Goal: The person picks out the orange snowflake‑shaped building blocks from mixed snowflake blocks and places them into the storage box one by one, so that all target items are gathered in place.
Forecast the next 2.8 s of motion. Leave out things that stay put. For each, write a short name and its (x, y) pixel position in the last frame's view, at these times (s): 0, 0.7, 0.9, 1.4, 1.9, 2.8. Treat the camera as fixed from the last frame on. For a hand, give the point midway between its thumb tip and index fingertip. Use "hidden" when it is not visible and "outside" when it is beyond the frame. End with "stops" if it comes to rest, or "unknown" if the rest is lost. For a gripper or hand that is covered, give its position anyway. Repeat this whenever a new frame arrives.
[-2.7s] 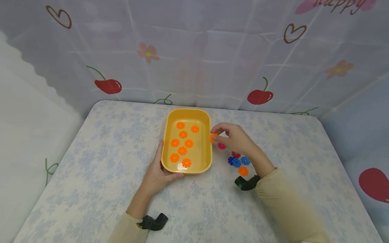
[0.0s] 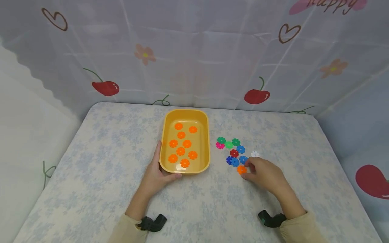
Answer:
orange snowflake block: (241, 170) (240, 168) (233, 155) (197, 136) (195, 140) (198, 140)
right hand: (245, 173) (243, 167) (235, 155) (199, 137) (197, 139) (216, 135)

